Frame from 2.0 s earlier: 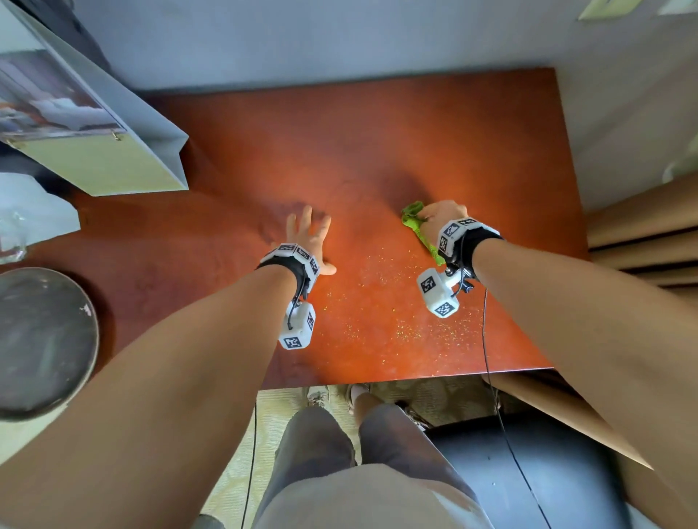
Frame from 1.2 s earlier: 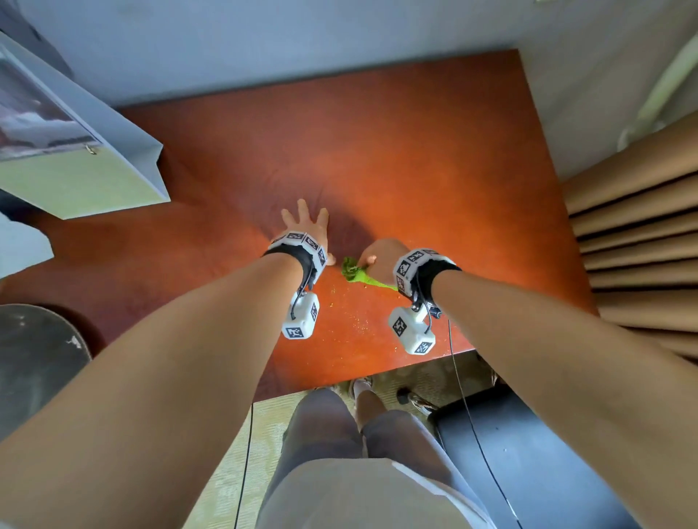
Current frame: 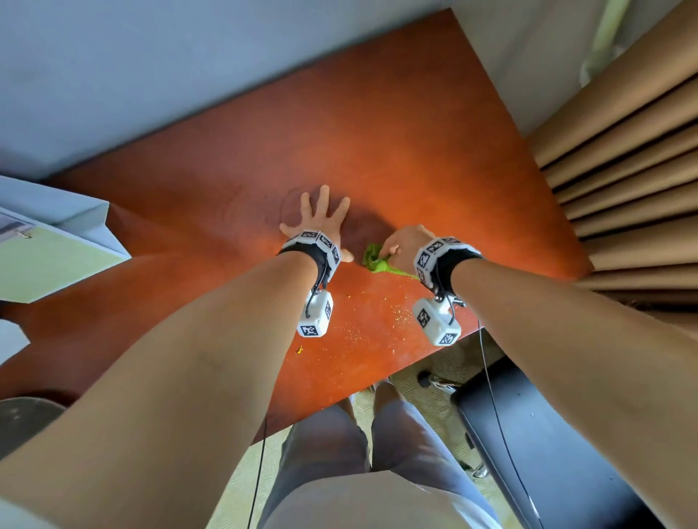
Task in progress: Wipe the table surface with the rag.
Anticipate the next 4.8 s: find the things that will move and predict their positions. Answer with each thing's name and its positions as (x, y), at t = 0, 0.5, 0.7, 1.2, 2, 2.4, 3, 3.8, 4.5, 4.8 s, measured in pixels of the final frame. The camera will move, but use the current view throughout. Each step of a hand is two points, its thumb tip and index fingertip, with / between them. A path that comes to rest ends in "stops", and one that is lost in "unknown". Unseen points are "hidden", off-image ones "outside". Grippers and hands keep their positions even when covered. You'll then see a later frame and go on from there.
green rag: (383, 264) (416, 267) (457, 225) (424, 247) (515, 241) (503, 248) (437, 312) (471, 307) (414, 331) (432, 309)
left hand: (350, 262)/(346, 202) (366, 252)/(365, 199) (387, 257)/(381, 193) (392, 261)/(383, 194) (419, 266)/(421, 206) (422, 266)/(421, 205) (421, 268)/(419, 210) (418, 284)/(420, 214) (385, 273)/(386, 259) (348, 256)/(351, 263)
right hand: (394, 254)/(378, 258) (408, 249)/(406, 257) (461, 209)/(451, 216) (434, 241)/(418, 241) (527, 222)/(521, 229) (503, 240)/(497, 231) (441, 303)/(426, 296) (473, 305)/(461, 293) (422, 321)/(404, 315) (432, 286)/(428, 298)

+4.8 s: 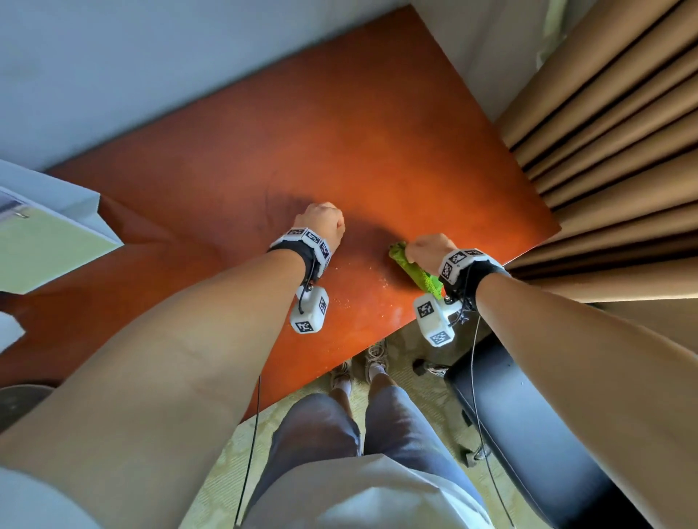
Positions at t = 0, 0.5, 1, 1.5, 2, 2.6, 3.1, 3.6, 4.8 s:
green rag: (416, 272) (388, 243) (366, 302) (349, 232) (323, 310) (312, 247) (275, 333) (304, 303) (318, 336)
left hand: (333, 228)/(337, 235) (331, 254)/(327, 209) (320, 257)/(324, 220) (288, 271)/(277, 226) (286, 267)/(277, 233) (269, 332)/(239, 288) (272, 350)/(240, 297) (284, 372)/(242, 312) (288, 382)/(242, 311)
right hand: (414, 250)/(410, 261) (388, 238)/(379, 235) (363, 290)/(354, 293) (352, 222)/(339, 220) (319, 301)/(308, 305) (306, 238)/(301, 240) (285, 321)/(278, 331) (293, 294)/(298, 298) (317, 330)/(311, 328)

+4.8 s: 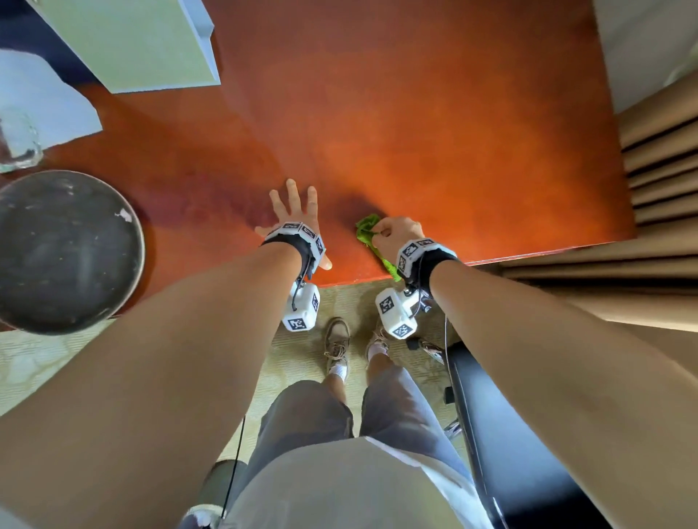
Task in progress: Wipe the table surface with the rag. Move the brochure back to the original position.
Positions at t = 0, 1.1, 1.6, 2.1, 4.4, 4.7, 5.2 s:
green rag: (373, 240) (379, 249) (394, 216) (339, 253) (78, 246) (131, 213) (374, 235)
round metal tray: (61, 251) (61, 251) (61, 251) (61, 251) (24, 255) (62, 254) (247, 283)
left hand: (329, 272)/(309, 191) (329, 273)/(310, 192) (326, 265)/(310, 189) (327, 272)/(308, 197) outside outside (138, 343)/(154, 331)
right hand: (375, 233)/(368, 231) (380, 240)/(378, 237) (396, 206)/(389, 202) (352, 247)/(342, 255) (65, 224)/(65, 231) (113, 196)/(115, 179) (383, 223)/(391, 238)

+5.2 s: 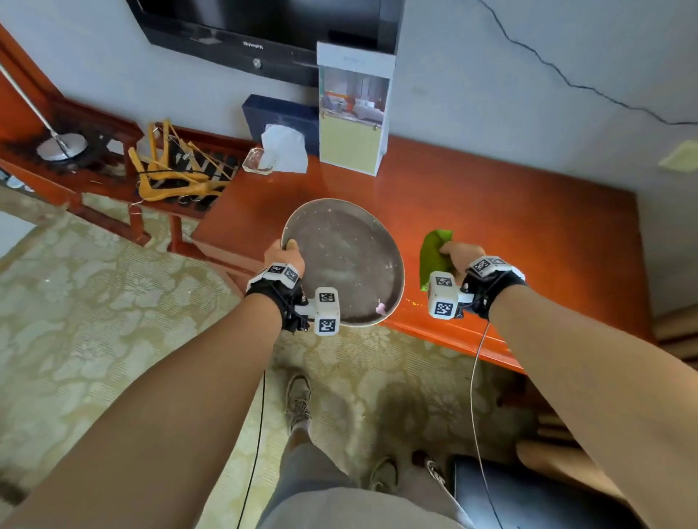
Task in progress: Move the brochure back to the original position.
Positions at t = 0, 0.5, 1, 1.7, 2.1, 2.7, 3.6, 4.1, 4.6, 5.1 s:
green rag: (434, 256) (470, 305) (464, 309) (410, 292) (392, 336) (397, 296) (301, 198) (283, 200) (276, 217) (272, 220)
round metal tray: (344, 262) (367, 334) (380, 371) (381, 372) (376, 367) (361, 326) (268, 228) (255, 222) (263, 227) (262, 227)
left hand: (293, 241)/(294, 247) (335, 290)/(325, 295) (359, 319)/(350, 327) (364, 323)/(359, 331) (356, 315)/(350, 323) (329, 284)/(324, 292) (212, 200)/(215, 211) (204, 195)/(208, 208) (211, 201)/(215, 211) (221, 203)/(212, 199)
right hand: (442, 250)/(443, 263) (477, 305)/(475, 296) (469, 304)/(465, 296) (417, 299)/(410, 289) (402, 324)/(396, 317) (401, 286)/(399, 289) (301, 180)/(295, 186) (280, 181)/(275, 183) (275, 202)/(278, 204) (273, 195)/(277, 200)

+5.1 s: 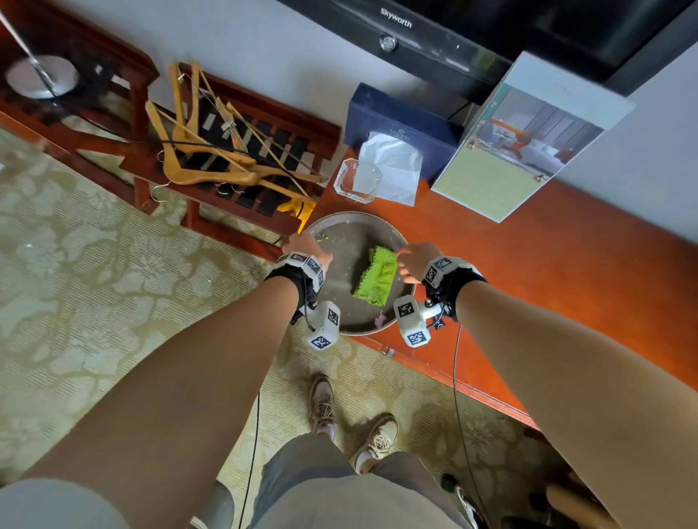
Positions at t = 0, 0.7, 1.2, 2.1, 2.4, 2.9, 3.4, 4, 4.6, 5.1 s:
brochure stand: (523, 140) (523, 140) (517, 153) (508, 163) (539, 159) outside outside outside outside outside
left hand: (323, 255)/(305, 241) (492, 149)/(482, 125) (556, 106)/(564, 66) (543, 104)/(541, 101) (576, 91)/(571, 90) outside outside outside outside outside
right hand: (397, 259)/(395, 259) (559, 179)/(569, 143) (633, 127)/(645, 86) (595, 136)/(595, 126) (642, 121)/(638, 112) outside outside outside outside outside

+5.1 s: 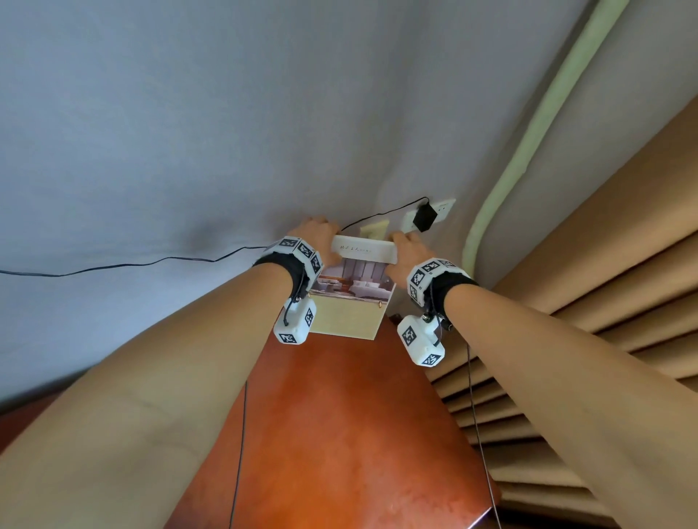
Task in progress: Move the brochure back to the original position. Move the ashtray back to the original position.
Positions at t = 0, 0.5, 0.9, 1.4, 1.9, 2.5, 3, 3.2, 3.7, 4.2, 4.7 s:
brochure stand: (353, 288) (338, 299) stops
left hand: (335, 259)/(335, 242) (317, 272)/(306, 218) (189, 443)/(168, 341) outside unknown
right hand: (393, 269)/(390, 246) (405, 276)/(403, 240) (314, 391)/(301, 325) outside outside outside outside outside outside outside outside

